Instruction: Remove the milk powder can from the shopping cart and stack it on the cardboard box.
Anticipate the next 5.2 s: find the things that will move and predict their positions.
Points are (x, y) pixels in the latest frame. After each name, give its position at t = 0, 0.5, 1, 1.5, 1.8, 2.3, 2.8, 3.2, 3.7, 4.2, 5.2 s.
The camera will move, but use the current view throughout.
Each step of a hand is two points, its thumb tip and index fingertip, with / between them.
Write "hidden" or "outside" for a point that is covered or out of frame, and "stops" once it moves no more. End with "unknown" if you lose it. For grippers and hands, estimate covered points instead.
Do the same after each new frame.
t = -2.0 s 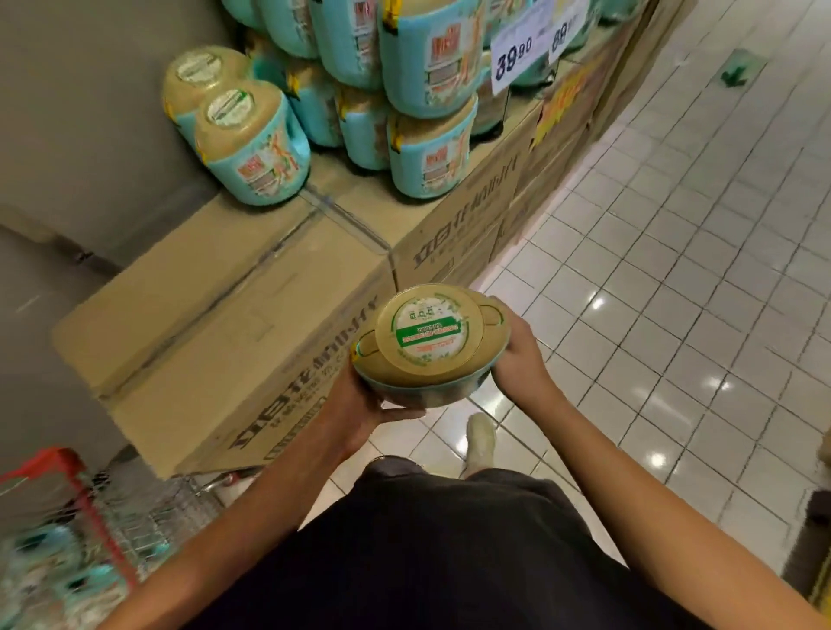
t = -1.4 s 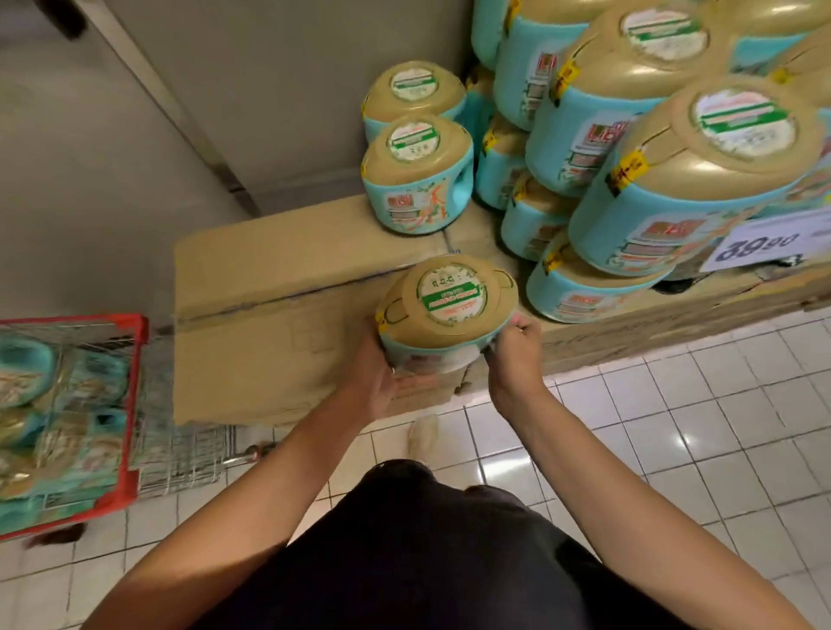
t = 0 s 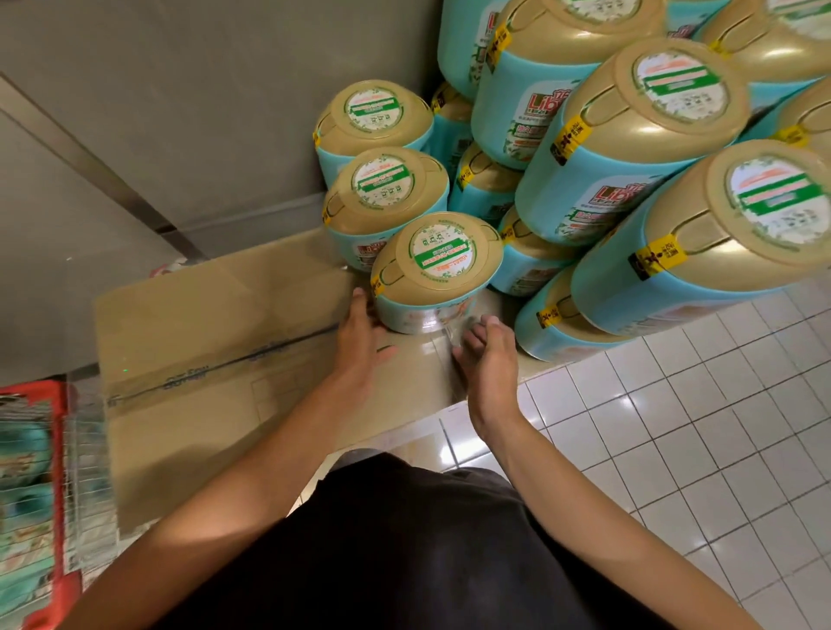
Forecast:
left hand: (360, 290)/(377, 295) (342, 442)/(369, 445) outside outside outside outside outside outside outside outside outside
right hand: (487, 322)/(478, 320) (483, 413)/(471, 412) outside outside outside outside outside outside outside outside outside

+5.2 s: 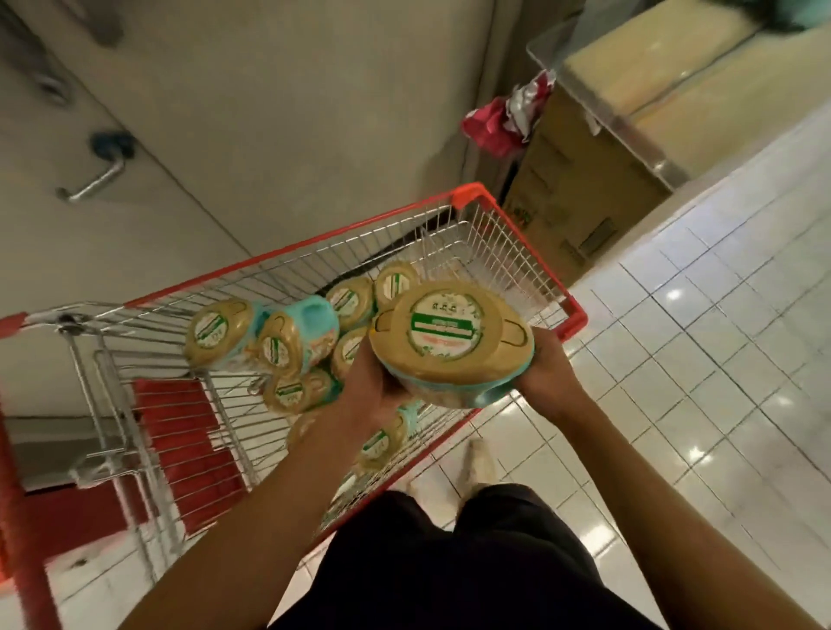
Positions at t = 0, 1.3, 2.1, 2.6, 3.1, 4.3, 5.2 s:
teal container with gold lid: (451, 343) outside outside outside outside outside outside
left hand: (383, 322)/(421, 319) outside outside outside (805, 45)/(819, 35) outside outside
right hand: (483, 357)/(477, 343) outside outside outside outside outside outside

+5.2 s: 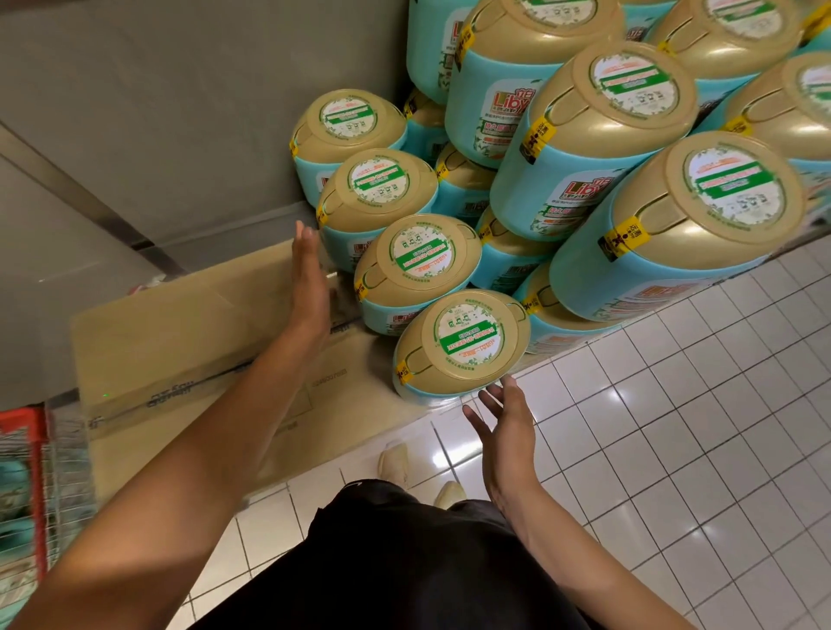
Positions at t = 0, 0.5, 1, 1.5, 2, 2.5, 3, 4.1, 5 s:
left hand: (308, 228)/(301, 226) (296, 412)/(316, 402) outside outside outside outside outside outside outside
right hand: (510, 379)/(492, 369) (509, 418)/(497, 412) outside outside outside outside outside outside outside

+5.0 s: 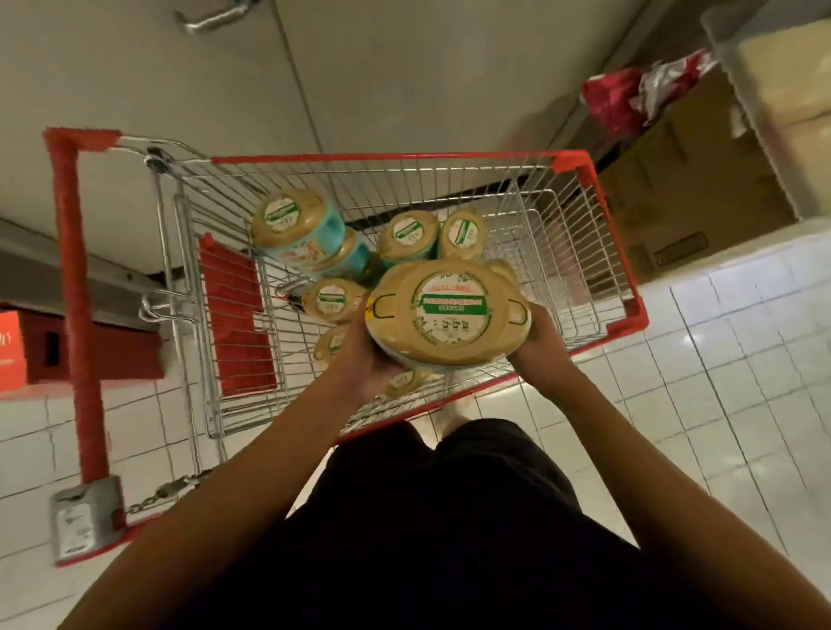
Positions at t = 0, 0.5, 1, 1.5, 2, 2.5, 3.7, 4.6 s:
teal container with gold lid: (447, 314) (636, 405) outside outside outside outside outside outside
left hand: (375, 294)/(414, 297) (579, 347)/(601, 370) (816, 394)/(788, 413) outside outside outside outside outside
right hand: (481, 324)/(472, 308) (664, 435)/(673, 420) outside outside outside outside outside outside

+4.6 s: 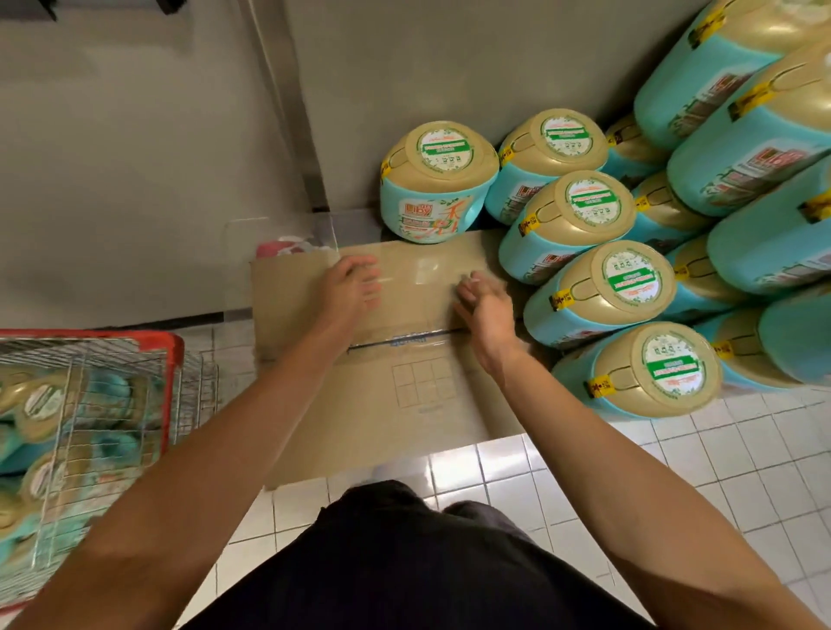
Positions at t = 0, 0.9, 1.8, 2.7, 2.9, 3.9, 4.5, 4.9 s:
left hand: (364, 272)/(375, 264) outside outside outside outside outside outside outside
right hand: (469, 286)/(462, 279) outside outside outside outside outside outside outside

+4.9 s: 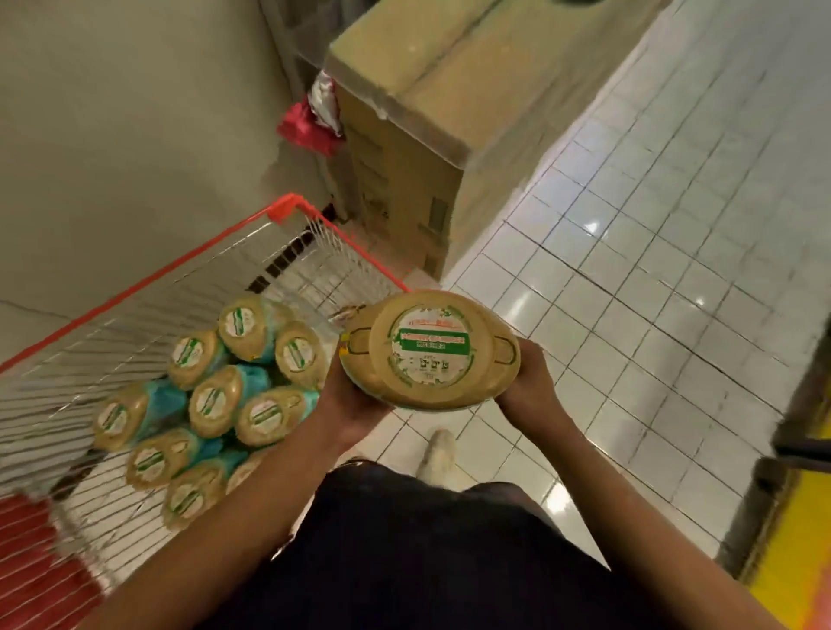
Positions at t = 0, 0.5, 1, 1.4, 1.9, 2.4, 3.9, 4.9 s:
teal container with gold lid: (430, 351) (630, 184) (620, 2) outside outside outside outside hidden
left hand: (373, 335)/(405, 334) (555, 178)/(557, 207) (535, 37)/(552, 54) (471, 16)/(473, 18) (461, 7)/(462, 16) outside (625, 111)/(617, 119) outside/(437, 591)
right hand: (462, 355)/(457, 355) (645, 208)/(641, 206) (632, 40)/(625, 29) outside outside outside (660, 67)/(658, 84) (435, 464)/(450, 485)

